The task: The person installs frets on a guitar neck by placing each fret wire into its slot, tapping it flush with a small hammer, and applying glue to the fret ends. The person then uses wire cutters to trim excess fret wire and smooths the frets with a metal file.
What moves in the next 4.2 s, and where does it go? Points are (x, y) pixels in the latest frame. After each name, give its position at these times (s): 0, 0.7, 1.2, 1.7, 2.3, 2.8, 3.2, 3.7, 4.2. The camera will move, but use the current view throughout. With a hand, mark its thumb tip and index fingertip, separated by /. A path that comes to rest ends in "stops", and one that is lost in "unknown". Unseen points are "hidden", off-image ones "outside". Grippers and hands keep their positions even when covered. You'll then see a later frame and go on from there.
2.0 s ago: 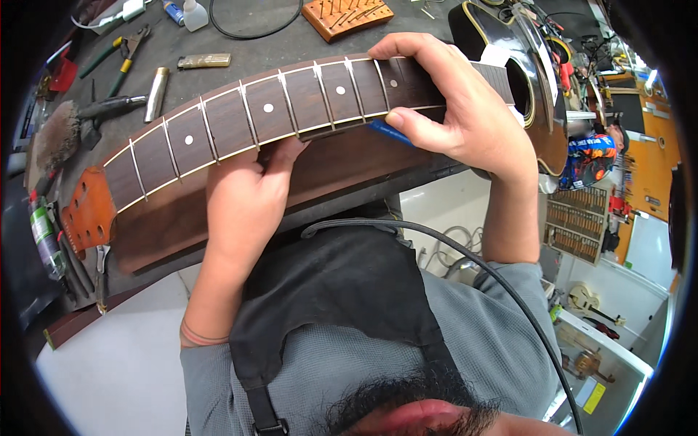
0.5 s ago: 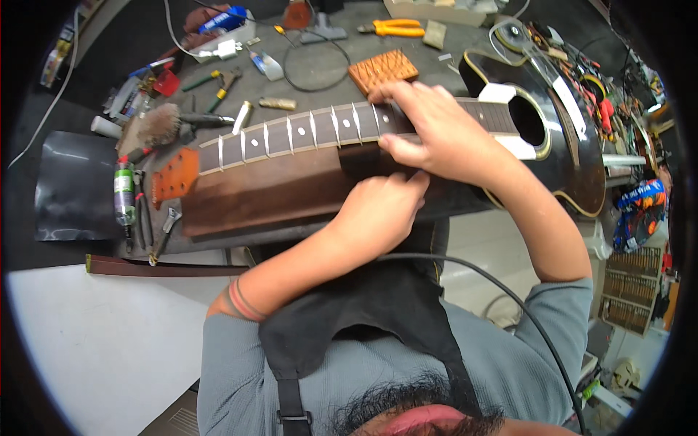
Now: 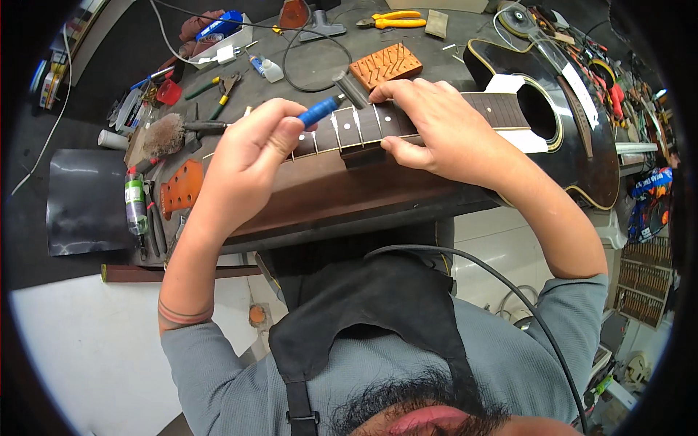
small blue-handled hammer: (327, 106) (355, 125) (363, 130) (360, 132) (354, 129) (356, 137) (355, 134) (350, 128) (304, 97)
left hand: (298, 119)/(302, 126) (331, 142)/(330, 119) (336, 144)/(337, 125) (329, 143)/(335, 123) (324, 146)/(327, 120) (327, 146)/(338, 123) (326, 144)/(338, 121) (320, 135)/(320, 115) (312, 122)/(311, 104)
right hand: (394, 141)/(385, 100) (396, 142)/(388, 101) (398, 142)/(387, 100) (398, 126)/(385, 96) (389, 114)/(388, 101) (389, 116)/(388, 100) (402, 147)/(393, 101) (396, 147)/(389, 102) (397, 145)/(391, 103)

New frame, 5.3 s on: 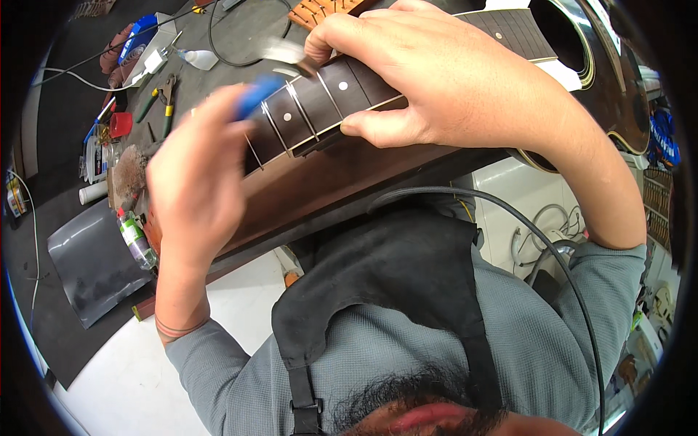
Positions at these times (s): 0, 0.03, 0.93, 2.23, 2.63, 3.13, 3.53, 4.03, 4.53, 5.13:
small blue-handled hammer: (262, 89) (279, 92) (277, 85) (277, 104) (286, 113) (258, 116) (241, 141) (204, 113) (195, 94) (269, 88)
left hand: (241, 123)/(237, 95) (246, 121)/(244, 92) (247, 115)/(244, 86) (240, 138)/(228, 97) (254, 142)/(250, 102) (242, 150)/(240, 113) (263, 149)/(259, 110) (240, 131)/(234, 95) (221, 127)/(217, 91) (236, 116)/(234, 81)
right hand: (368, 127)/(343, 60) (367, 127)/(344, 60) (365, 123)/(336, 24) (372, 127)/(349, 61) (368, 127)/(349, 62) (388, 116)/(348, 64) (389, 113)/(350, 62) (365, 128)/(347, 62) (364, 118)/(329, 22) (365, 111)/(329, 13)

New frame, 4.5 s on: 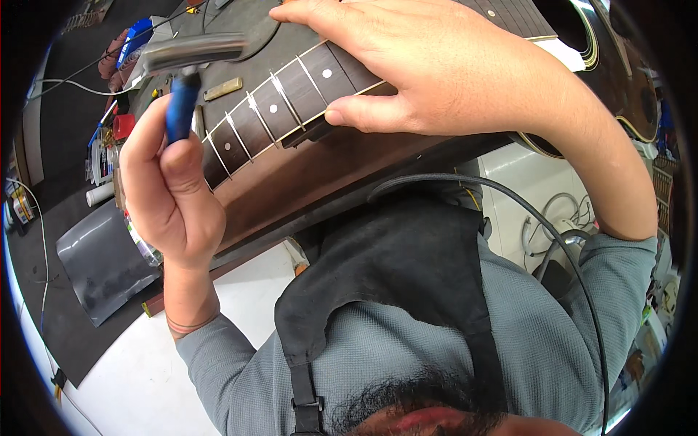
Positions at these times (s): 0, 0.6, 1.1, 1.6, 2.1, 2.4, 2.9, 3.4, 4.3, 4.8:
small blue-handled hammer: (183, 96) (257, 83) (163, 71) (132, 183) (284, 205) hidden hidden hidden hidden (222, 258)
black acoustic guitar: (358, 72) (356, 71) (361, 69) (374, 60) (379, 79) (395, 109) (405, 157) (407, 174) (403, 130) (368, 64)
left hand: (210, 126)/(205, 91) (225, 113)/(222, 80) (207, 108)/(207, 74) (136, 230)/(181, 180) (278, 222)/(268, 210) (277, 235)/(270, 214) (276, 232)/(270, 214) (285, 242)/(282, 226) (275, 238)/(269, 219) (230, 282)/(229, 244)
right hand: (352, 107)/(312, 12) (354, 100)/(312, 3) (357, 104)/outside (348, 103)/(280, 11) (388, 99)/(370, 14) (382, 119)/(378, 12) (383, 82)/(382, 20) (358, 55)/(386, 28) (351, 48)/(371, 21) (388, 104)/(352, 48)

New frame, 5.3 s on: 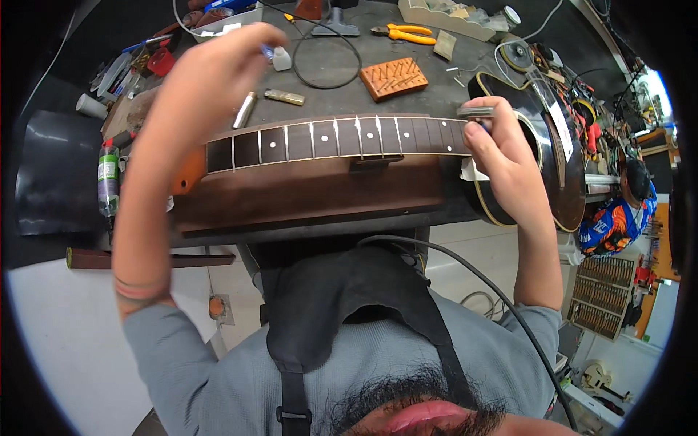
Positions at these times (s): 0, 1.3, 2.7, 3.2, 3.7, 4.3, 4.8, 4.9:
black acoustic guitar: (404, 135) (355, 168) (390, 160) (406, 152) stops
black-handled steel hammer: (242, 112) (452, 152) (459, 127) (507, 113) hidden hidden (503, 64) (468, 61)
left hand: (259, 74)/(265, 56) (402, 121)/(410, 105) (401, 96)/(439, 74) (435, 90)/(473, 68) (437, 90)/(473, 66) (430, 85)/(468, 58) (427, 74)/(463, 48) (418, 75)/(455, 48)
right hand: (467, 125)/(458, 123) (431, 168)/(428, 152) (423, 163)/(437, 143) (419, 161)/(447, 133) (418, 158)/(434, 118) (417, 161)/(427, 119) (420, 163)/(430, 101) (422, 165)/(430, 101)

